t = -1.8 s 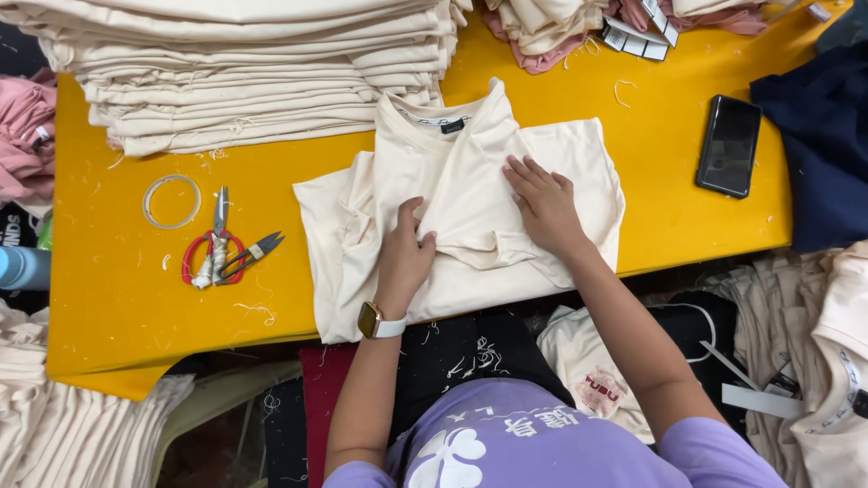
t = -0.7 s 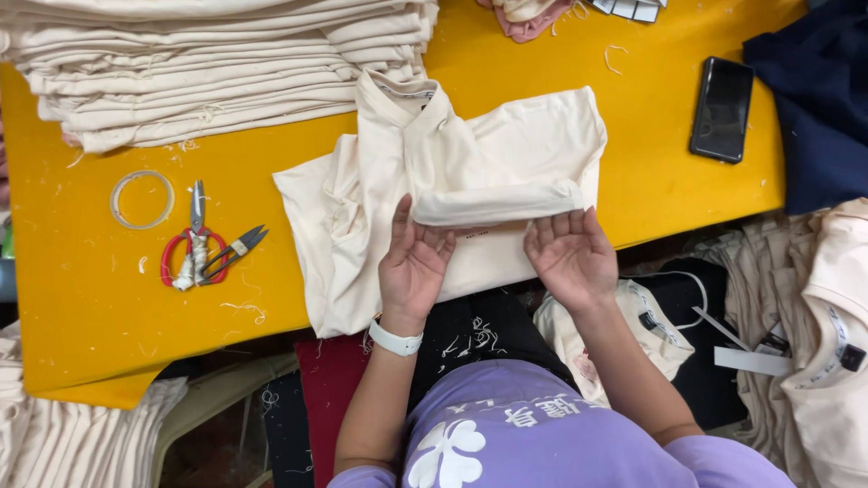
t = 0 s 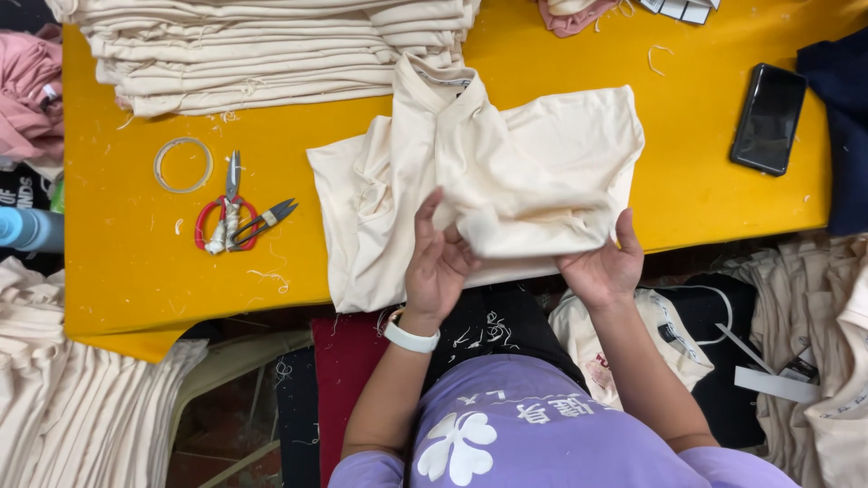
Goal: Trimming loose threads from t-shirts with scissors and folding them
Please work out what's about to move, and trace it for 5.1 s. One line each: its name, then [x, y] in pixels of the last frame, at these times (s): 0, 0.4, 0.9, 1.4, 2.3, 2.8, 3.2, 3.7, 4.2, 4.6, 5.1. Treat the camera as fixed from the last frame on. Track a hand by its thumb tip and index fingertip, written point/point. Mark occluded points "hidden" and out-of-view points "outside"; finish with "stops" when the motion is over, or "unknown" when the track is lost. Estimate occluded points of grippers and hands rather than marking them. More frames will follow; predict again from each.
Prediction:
black thread snips: [266, 221] [266, 221] [266, 221] [266, 221] [274, 212] [486, 233] [500, 236] [469, 239] [461, 228] [461, 238] [466, 241]
left hand: [437, 236]/[435, 197] [459, 252]/[465, 224] [484, 230]/[474, 207] [495, 231]/[491, 229] [283, 215]/[269, 202] [489, 247]/[481, 219] [505, 245]/[499, 224] [506, 241]/[479, 236] [506, 225]/[481, 224] [498, 231]/[475, 232] [502, 236]/[484, 233]
right hand: [633, 211]/[593, 193] [648, 214]/[589, 194] [577, 217]/[570, 225] [565, 225]/[559, 234] [561, 218]/[556, 214] [547, 224]/[541, 223] [549, 228]/[542, 229] [541, 234]/[534, 232] [513, 251]/[518, 237] [515, 250]/[522, 219] [525, 244]/[531, 220]

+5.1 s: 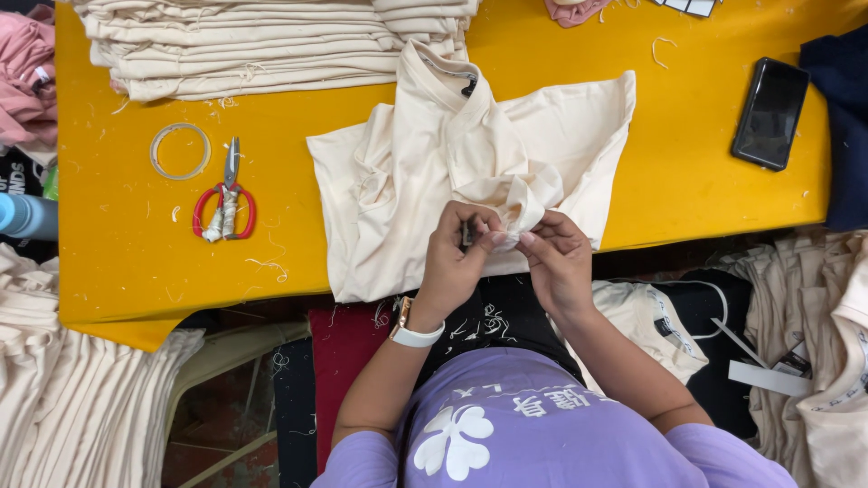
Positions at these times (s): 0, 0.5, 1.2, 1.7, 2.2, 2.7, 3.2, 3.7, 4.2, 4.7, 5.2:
cream FUBU t-shirt: [465, 169] [464, 169] [461, 171] [466, 182] [459, 195] [451, 189] [447, 186] [444, 182] [451, 176] stops
red-handled scissors: [228, 195] [228, 195] [225, 189] [468, 275] [480, 306] [450, 294] [461, 259] [439, 243] [389, 229] [414, 244] [440, 238]
black thread snips: [467, 233] [451, 231] [316, 221] stops
left hand: [503, 229]/[485, 226] [480, 216]/[461, 216] [225, 210]/[207, 203] [460, 300]/[461, 262] [470, 324]/[473, 292] [463, 300]/[464, 268] [485, 254]/[473, 237] [473, 242]/[460, 227] [438, 229]/[423, 209] [400, 268]/[409, 245] [475, 249]/[458, 233]
right hand: [525, 237]/[532, 214] [528, 231]/[547, 213] [530, 223]/[540, 190] [532, 237]/[553, 202] [519, 254]/[550, 213] [513, 243]/[532, 206] [493, 250]/[508, 216] [491, 246]/[502, 210] [484, 232]/[492, 198] [480, 223]/[491, 186] [485, 221]/[499, 176]

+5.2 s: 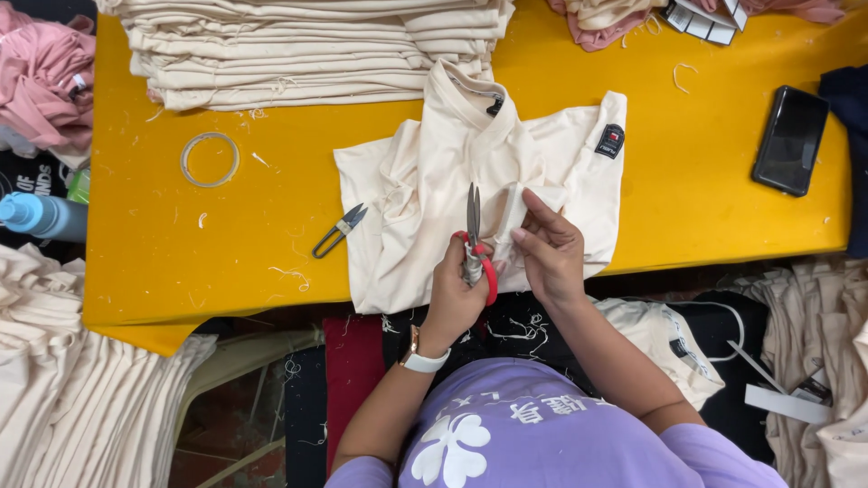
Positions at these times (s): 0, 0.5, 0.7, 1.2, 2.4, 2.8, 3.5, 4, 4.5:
red-handled scissors: [473, 251] [484, 271] [489, 272] [496, 272] [503, 266] [504, 269] [510, 269] [508, 273] [516, 268]
left hand: [502, 263]/[486, 246] [475, 301]/[472, 282] [481, 303]/[477, 286] [489, 303]/[487, 284] [495, 301]/[495, 283] [497, 304]/[495, 287] [502, 301]/[501, 285] [499, 306]/[500, 293] [509, 302]/[510, 286]
right hand: [512, 235]/[528, 191] [517, 244]/[543, 192] [520, 244]/[545, 195] [520, 247]/[547, 198] [527, 241]/[550, 193] [533, 239]/[555, 195] [536, 240]/[558, 193] stops

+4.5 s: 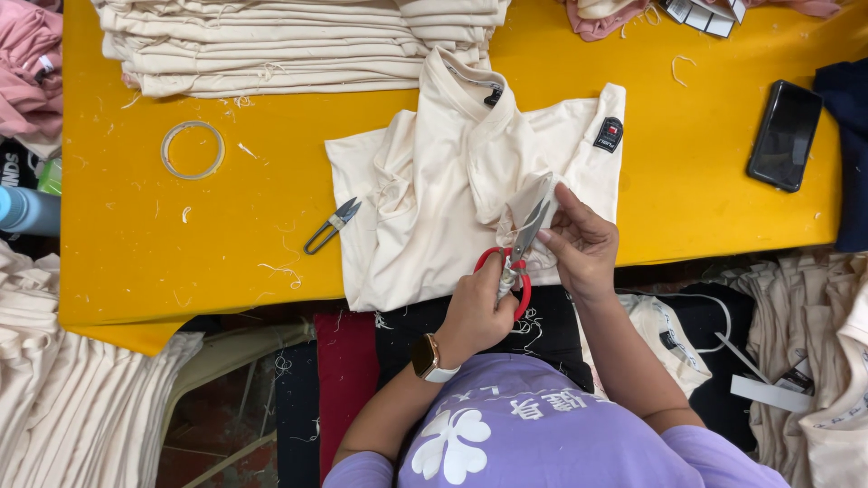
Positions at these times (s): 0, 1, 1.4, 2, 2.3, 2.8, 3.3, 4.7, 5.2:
red-handled scissors: [513, 263] [510, 264] [510, 269] [513, 268] [474, 269] [518, 264] [516, 247] [522, 245] [518, 236]
left hand: [505, 297]/[507, 281] [502, 298]/[501, 281] [503, 300]/[508, 287] [508, 303]/[505, 283] [483, 298]/[491, 268] [502, 294]/[506, 277] [506, 277]/[508, 255] [515, 279]/[516, 262] [512, 269]/[519, 238]
right hand: [539, 233]/[561, 189] [535, 233]/[558, 188] [544, 233]/[560, 199] [549, 232]/[562, 205] [661, 172]/[692, 104] [576, 210]/[615, 151] [554, 217]/[589, 162] [547, 222]/[582, 166] [546, 228]/[578, 173]

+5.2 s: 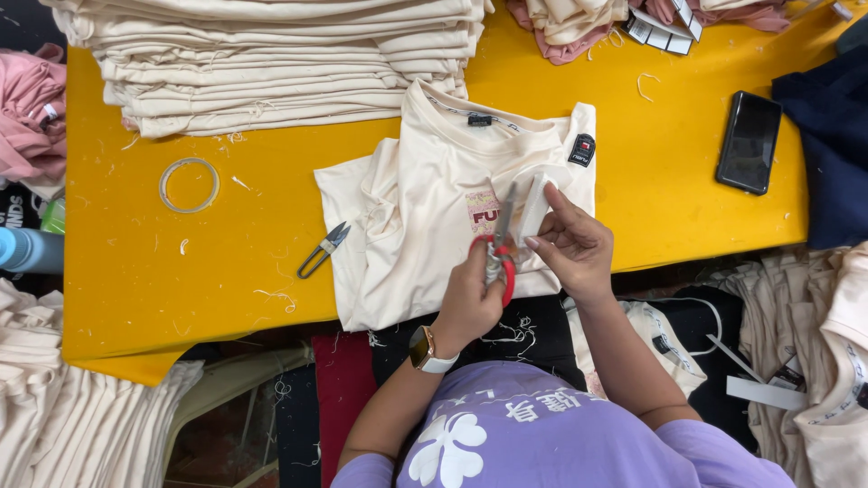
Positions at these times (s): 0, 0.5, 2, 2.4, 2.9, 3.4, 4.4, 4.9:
cream FUBU t-shirt: [461, 207] [460, 209] [489, 201] [491, 208] [491, 194] [483, 194] [512, 197] [507, 193]
red-handled scissors: [499, 249] [476, 255] [218, 237] [223, 243] stops
left hand: [496, 281]/[501, 251] [512, 275]/[495, 256] [228, 253]/[214, 245] [384, 154]/[368, 131] [317, 158]/[304, 155] [311, 163]/[276, 128] [463, 157]/[467, 141] [467, 158]/[474, 148]
right hand: [525, 241]/[551, 188] [555, 227]/[569, 171] unknown

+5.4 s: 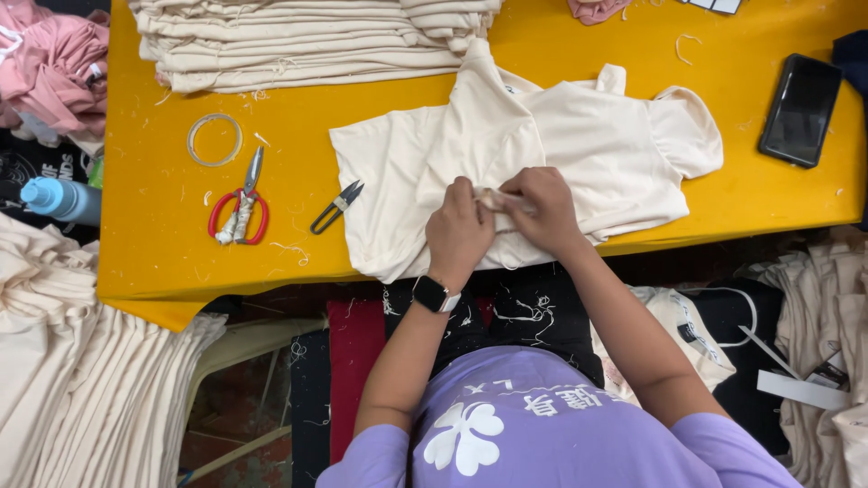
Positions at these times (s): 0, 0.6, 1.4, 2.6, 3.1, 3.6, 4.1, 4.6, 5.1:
cream FUBU t-shirt: [522, 163] [521, 169] [522, 174] [518, 187] [527, 166] [524, 173] [532, 171] stops
red-handled scissors: [245, 201] [245, 201] [245, 201] [245, 201] [245, 201] [245, 200] [392, 221] [455, 240] [477, 239]
left hand: [483, 207]/[470, 189] [420, 230]/[421, 209] [417, 241]/[422, 204] [481, 279]/[486, 266] [504, 242]/[519, 224] [252, 226]/[221, 223] [427, 233]/[414, 209] [462, 269]/[451, 246] [479, 266]/[468, 251]
right hand: [506, 195]/[507, 186] [597, 195]/[580, 183] [613, 194]/[583, 178] [567, 251]/[540, 209] [566, 198]/[554, 176] [520, 188]/[529, 146] [490, 204]/[504, 165] [512, 198]/[531, 157] [506, 208]/[528, 165]

